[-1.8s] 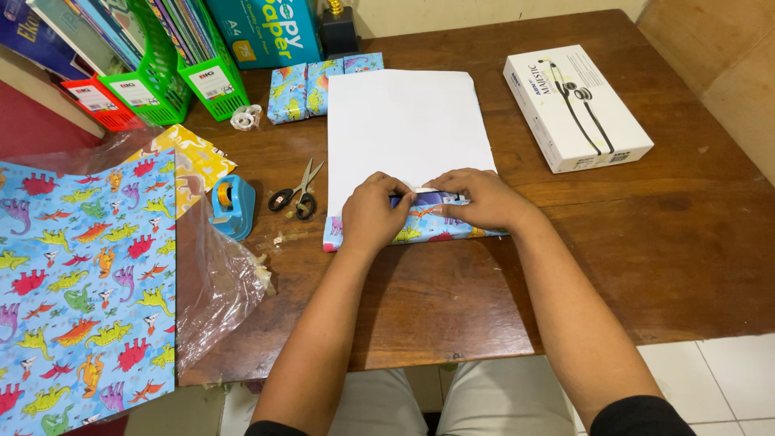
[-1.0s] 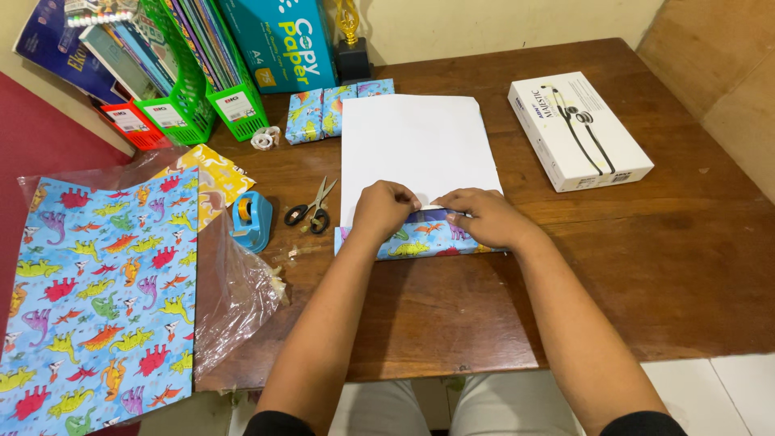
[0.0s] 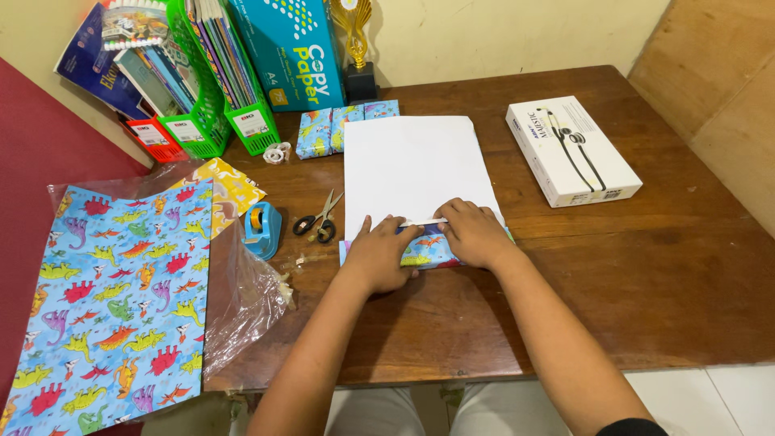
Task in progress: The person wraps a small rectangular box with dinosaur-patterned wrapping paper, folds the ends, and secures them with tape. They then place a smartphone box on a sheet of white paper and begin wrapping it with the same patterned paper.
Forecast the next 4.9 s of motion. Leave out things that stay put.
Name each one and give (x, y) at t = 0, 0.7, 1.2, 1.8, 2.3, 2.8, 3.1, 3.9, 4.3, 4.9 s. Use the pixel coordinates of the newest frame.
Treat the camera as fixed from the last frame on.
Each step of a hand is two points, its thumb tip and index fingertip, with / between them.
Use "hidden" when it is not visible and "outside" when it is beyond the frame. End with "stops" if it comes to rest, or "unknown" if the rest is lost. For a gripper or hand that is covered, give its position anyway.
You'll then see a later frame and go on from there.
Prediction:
dinosaur wrapping paper sheet with white back: (420, 191) (418, 193) (420, 192) (421, 190) (419, 184) (416, 198) (423, 198) (427, 204) (426, 210) (425, 222)
left hand: (415, 276)/(418, 229) (439, 273)/(420, 216) (434, 271)/(421, 219) (431, 255)/(420, 217) (419, 238)/(414, 220) (421, 245)/(411, 230) (418, 236)/(415, 223) (419, 227)/(428, 213) (418, 234)/(416, 223) (410, 213)/(407, 225)
right hand: (444, 228)/(440, 219) (443, 227)/(438, 216) (448, 247)/(443, 235) (444, 253)/(435, 225) (446, 231)/(436, 214) (447, 251)/(456, 224) (487, 247)/(494, 209) (429, 234)/(443, 213) (435, 237)/(444, 216) (422, 280)/(433, 228)

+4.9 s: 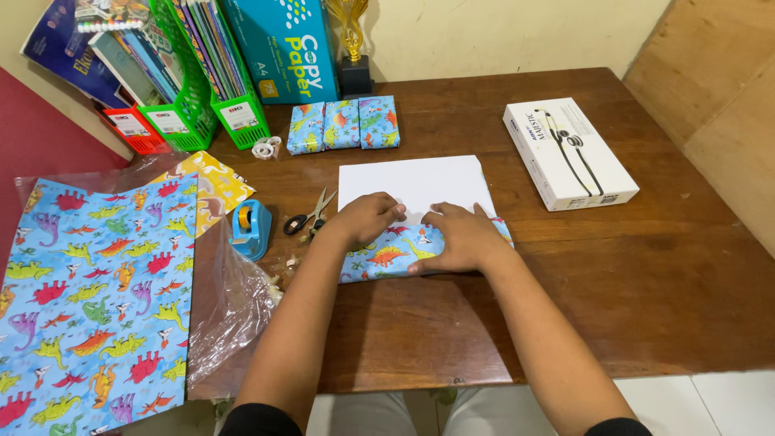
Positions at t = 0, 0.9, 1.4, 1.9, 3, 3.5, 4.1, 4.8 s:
left hand: (402, 209)/(398, 220) (419, 267)/(398, 217) (447, 292)/(417, 209) (445, 281)/(422, 214) (446, 281)/(420, 211) (445, 278)/(417, 214) (440, 280)/(417, 218) (434, 279)/(416, 225)
right hand: (414, 277)/(425, 225) (424, 277)/(428, 225) (434, 271)/(430, 221) (450, 211)/(458, 214) (438, 243)/(439, 202) (495, 249)/(496, 216) (432, 272)/(430, 221) (439, 288)/(434, 226)

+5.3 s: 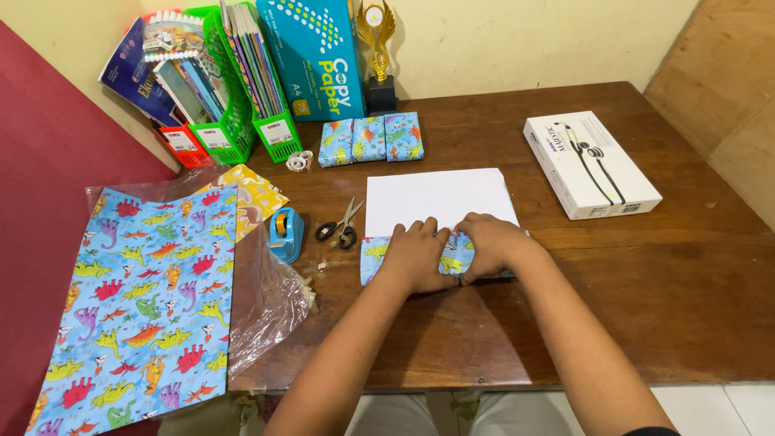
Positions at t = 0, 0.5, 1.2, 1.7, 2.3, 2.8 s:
left hand: (455, 287)/(444, 235) (453, 285)/(444, 248) (453, 237)/(443, 229) (451, 230)/(442, 224) (450, 208)/(442, 198) (445, 206)/(444, 198)
right hand: (469, 286)/(460, 237) (466, 299)/(459, 245) (467, 243)/(464, 233) (457, 239)/(459, 225) (446, 247)/(457, 197) (446, 241)/(459, 191)

